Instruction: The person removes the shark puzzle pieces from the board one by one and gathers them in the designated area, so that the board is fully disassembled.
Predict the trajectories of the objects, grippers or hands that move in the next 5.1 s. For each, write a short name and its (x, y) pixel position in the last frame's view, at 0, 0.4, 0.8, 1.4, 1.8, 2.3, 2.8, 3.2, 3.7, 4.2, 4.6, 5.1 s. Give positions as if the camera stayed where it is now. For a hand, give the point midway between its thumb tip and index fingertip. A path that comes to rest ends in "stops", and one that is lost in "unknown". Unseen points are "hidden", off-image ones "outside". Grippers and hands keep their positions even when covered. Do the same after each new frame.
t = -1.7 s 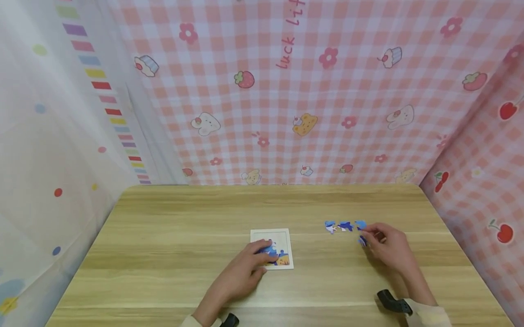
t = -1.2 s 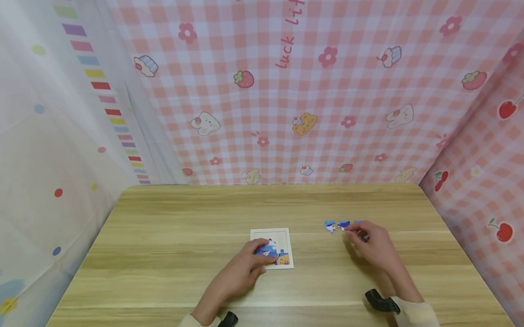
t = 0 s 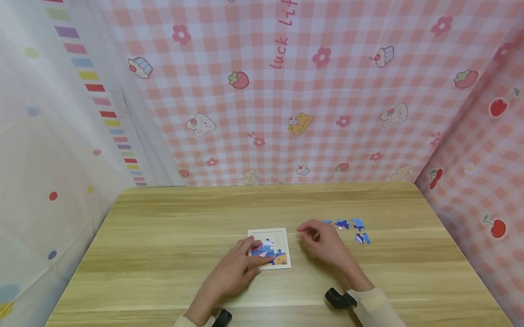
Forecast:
white and light blue puzzle piece: (269, 245) (269, 245) (269, 245) (267, 246) (267, 246) (267, 246) (272, 244) (284, 241) (303, 243) (324, 238) (337, 237) (345, 238)
right hand: (297, 231) (281, 236) (272, 240) (271, 242) (271, 241) (270, 241) (273, 238) (284, 236) (302, 236) (323, 231) (336, 230) (342, 231)

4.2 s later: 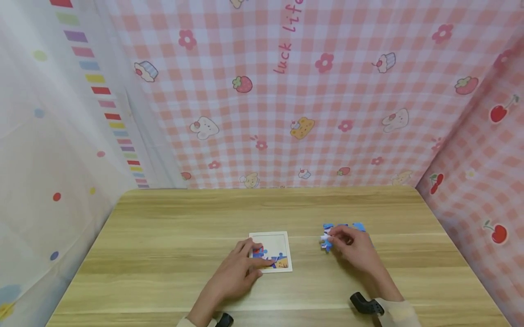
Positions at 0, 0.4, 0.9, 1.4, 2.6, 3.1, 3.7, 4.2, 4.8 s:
white and light blue puzzle piece: (326, 242) (338, 240) (346, 242) stops
right hand: (325, 234) (337, 233) (344, 234) (344, 235) (345, 235) (345, 232) (319, 235) (289, 240) (267, 244)

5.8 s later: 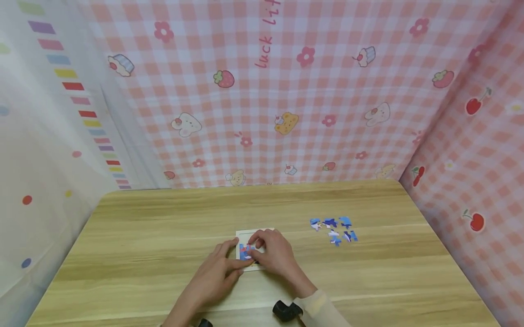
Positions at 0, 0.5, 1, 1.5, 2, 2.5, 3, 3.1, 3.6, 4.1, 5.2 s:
red and blue puzzle piece: (246, 250) (246, 249) (252, 248) (272, 244) (298, 239) (315, 238) (319, 238) stops
right hand: (249, 244) (249, 244) (255, 243) (274, 238) (299, 234) (315, 233) (318, 231) (318, 231) (317, 232) (317, 229) (279, 247)

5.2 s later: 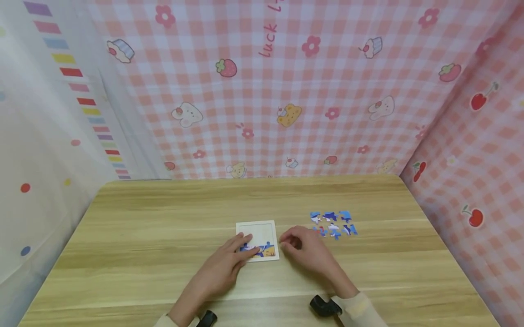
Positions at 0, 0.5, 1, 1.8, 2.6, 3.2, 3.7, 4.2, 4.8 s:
orange and blue corner puzzle piece: (269, 251) (269, 250) (268, 250) (268, 250) (274, 244) (303, 236) (334, 237) (355, 243) (355, 245)
right hand: (279, 240) (270, 246) (270, 246) (270, 247) (274, 240) (302, 233) (332, 231) (351, 235) (351, 238)

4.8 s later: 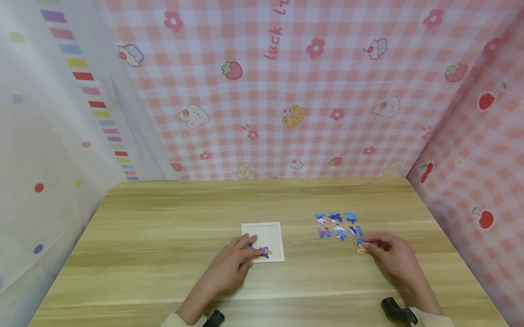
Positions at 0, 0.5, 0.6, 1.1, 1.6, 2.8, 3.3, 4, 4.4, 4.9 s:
dark blue and yellow edge puzzle piece: (264, 253) (264, 253) (264, 253) (264, 253) (264, 253) (262, 253) (263, 254) (286, 246) (303, 243) (330, 245)
right hand: (357, 239) (357, 235) (355, 233) (319, 239) (282, 241) (265, 248) (266, 248) (288, 242) (304, 240) (330, 240)

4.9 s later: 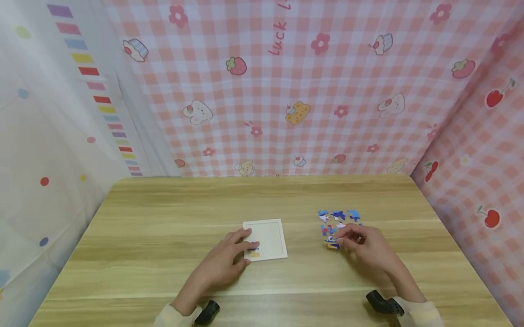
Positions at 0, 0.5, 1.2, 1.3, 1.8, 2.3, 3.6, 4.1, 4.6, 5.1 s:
dark blue and yellow edge puzzle piece: (332, 243) (348, 246) stops
blue and sandy corner puzzle piece: (254, 253) (254, 253) (254, 253) (254, 253) (254, 253) (254, 253) (253, 250) (254, 250) (262, 250) (285, 244)
right hand: (333, 238) (346, 239) (345, 238) (344, 237) (322, 233) (291, 238) (254, 246) (256, 245) (263, 245) (285, 239)

